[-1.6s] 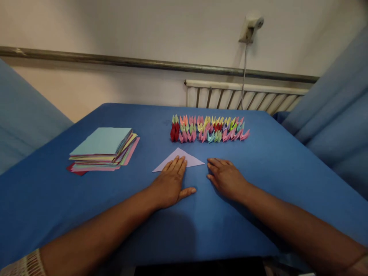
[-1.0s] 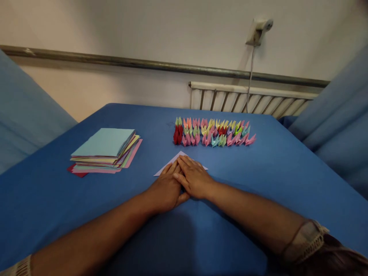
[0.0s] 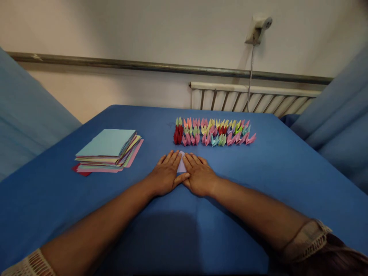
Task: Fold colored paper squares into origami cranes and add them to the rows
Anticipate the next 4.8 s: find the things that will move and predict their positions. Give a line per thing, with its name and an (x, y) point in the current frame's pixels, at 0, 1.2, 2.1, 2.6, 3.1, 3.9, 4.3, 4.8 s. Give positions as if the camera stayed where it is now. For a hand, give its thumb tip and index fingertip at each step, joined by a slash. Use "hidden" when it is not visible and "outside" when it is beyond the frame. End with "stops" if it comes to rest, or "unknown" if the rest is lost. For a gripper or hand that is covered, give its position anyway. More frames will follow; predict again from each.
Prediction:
lavender origami paper: (182, 163) (182, 163) (179, 155) (180, 162) (183, 166) (179, 161) (180, 160) (180, 157)
left hand: (188, 175)/(182, 155) (174, 166)/(172, 155) (171, 156)/(170, 157) (171, 163)/(165, 144) (166, 174)/(173, 171) (172, 168)/(166, 148) (177, 166)/(170, 148) (172, 158)/(172, 154)
right hand: (181, 177)/(183, 158) (203, 161)/(194, 152) (190, 157)/(189, 152) (188, 159)/(190, 152) (194, 162)/(192, 155) (189, 163)/(194, 146) (190, 162)/(191, 145) (189, 160)/(190, 154)

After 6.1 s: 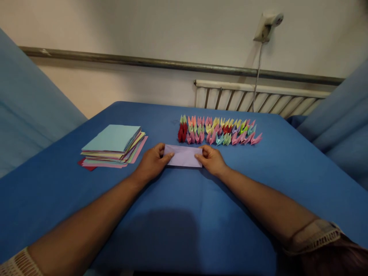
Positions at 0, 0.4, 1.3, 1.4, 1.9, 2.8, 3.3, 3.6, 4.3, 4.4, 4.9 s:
lavender origami paper: (183, 156) (179, 158) (179, 158) (180, 158) (180, 157) (179, 159) (179, 159) (180, 158) (181, 160) (183, 164) (180, 166)
left hand: (175, 154)/(170, 155) (170, 157)/(167, 145) (189, 184)/(184, 157) (188, 182)/(181, 157) (181, 180)/(180, 156) (176, 163)/(170, 150) (157, 160)/(161, 147) (171, 159)/(176, 149) (176, 165)/(179, 162) (176, 167)/(177, 164) (171, 169)/(172, 166)
right hand: (196, 155)/(195, 152) (180, 185)/(179, 162) (181, 184)/(179, 162) (182, 184)/(182, 162) (163, 170)/(172, 152) (180, 187)/(180, 166) (194, 175)/(198, 171) (192, 165)/(195, 155) (195, 168)/(185, 162) (202, 159)/(191, 153) (188, 190)/(183, 160)

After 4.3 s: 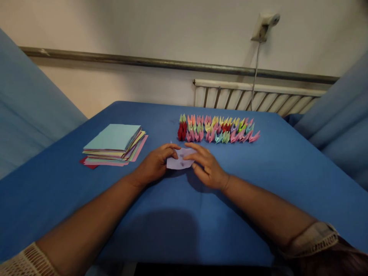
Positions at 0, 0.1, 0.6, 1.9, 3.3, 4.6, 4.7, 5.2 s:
lavender origami paper: (181, 158) (183, 162) (180, 164) (183, 158) (181, 159) (183, 154) (183, 155) (184, 151)
left hand: (176, 163)/(179, 160) (176, 165)/(177, 162) (171, 166)/(172, 164) (175, 164)/(180, 152) (187, 200)/(181, 169) (178, 157)/(173, 153) (179, 156)/(175, 150) (181, 157)/(180, 156)
right hand: (195, 165)/(185, 160) (202, 156)/(191, 150) (188, 186)/(182, 157) (190, 160)/(196, 143) (182, 180)/(183, 162) (189, 155)/(190, 152) (189, 154)/(190, 153) (192, 150)/(192, 150)

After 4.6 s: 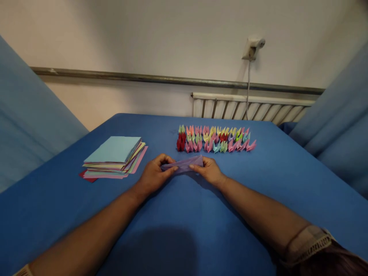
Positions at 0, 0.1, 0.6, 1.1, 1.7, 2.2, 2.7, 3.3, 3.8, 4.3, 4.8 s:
left hand: (178, 168)/(174, 165) (179, 168)/(175, 161) (182, 169)/(181, 167) (176, 163)/(175, 161) (177, 165)/(175, 159) (182, 171)/(179, 170) (184, 173)/(182, 173) (182, 174)/(179, 174) (183, 171)/(179, 170) (179, 165)/(178, 162) (186, 181)/(190, 172)
right hand: (189, 166)/(190, 163) (190, 165)/(190, 164) (192, 161)/(192, 161) (193, 159)/(194, 159) (192, 162)/(193, 165) (186, 174)/(188, 172) (186, 174)/(187, 177) (185, 182)/(182, 176) (185, 175)/(185, 169) (188, 168)/(189, 172) (194, 166)/(194, 161)

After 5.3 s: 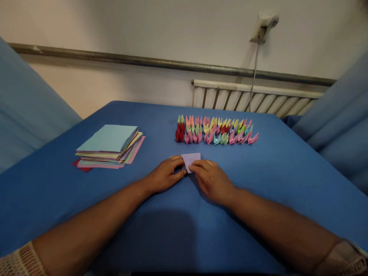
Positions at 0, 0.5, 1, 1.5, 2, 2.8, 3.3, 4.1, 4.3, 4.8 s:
left hand: (188, 171)/(192, 170) (185, 167)/(188, 166) (179, 175)/(185, 168) (184, 167)/(181, 169) (183, 166)/(182, 166) (187, 185)/(191, 172) (190, 181)/(199, 177) (189, 178)/(194, 172) (191, 179)/(194, 171) (190, 175)/(191, 174)
right hand: (200, 173)/(190, 163) (195, 179)/(188, 173) (195, 177)/(193, 175) (195, 174)/(194, 175) (195, 180)/(190, 176) (196, 178)/(192, 176) (197, 162)/(191, 159) (201, 172)/(194, 168) (202, 166)/(194, 163) (199, 170)/(197, 171)

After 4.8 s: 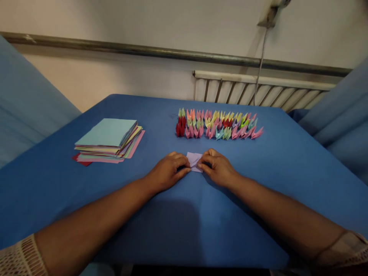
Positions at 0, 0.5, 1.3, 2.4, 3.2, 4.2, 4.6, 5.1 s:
left hand: (190, 170)/(191, 170) (189, 164)/(191, 165) (187, 167)/(193, 164) (182, 168)/(188, 169) (189, 167)/(195, 163) (187, 177)/(192, 170) (186, 178)/(191, 170) (190, 177)/(194, 168)
right hand: (199, 166)/(197, 167) (200, 162)/(202, 165) (201, 163)/(197, 158) (198, 165)/(193, 161) (199, 163)/(195, 157) (199, 162)/(193, 159) (200, 162)/(193, 159) (200, 161)/(195, 156)

